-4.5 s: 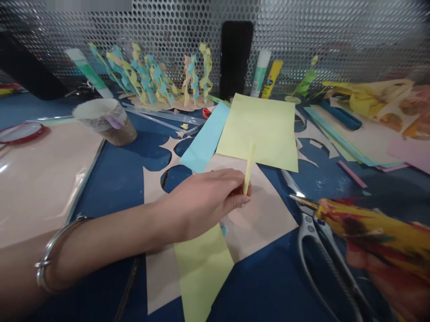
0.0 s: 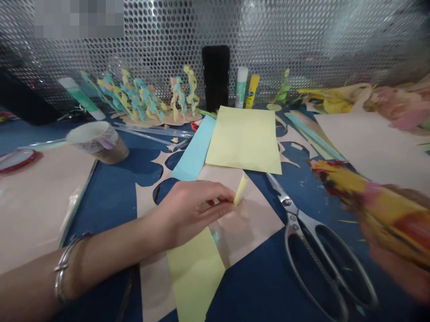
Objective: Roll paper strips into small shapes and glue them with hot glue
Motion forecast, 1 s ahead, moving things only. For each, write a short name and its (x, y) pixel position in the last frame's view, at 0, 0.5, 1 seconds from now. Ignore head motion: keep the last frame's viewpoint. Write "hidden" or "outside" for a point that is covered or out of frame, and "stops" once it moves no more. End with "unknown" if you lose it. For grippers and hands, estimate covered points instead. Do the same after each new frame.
yellow paint-stained hot glue gun: hidden (348, 213) (332, 192)

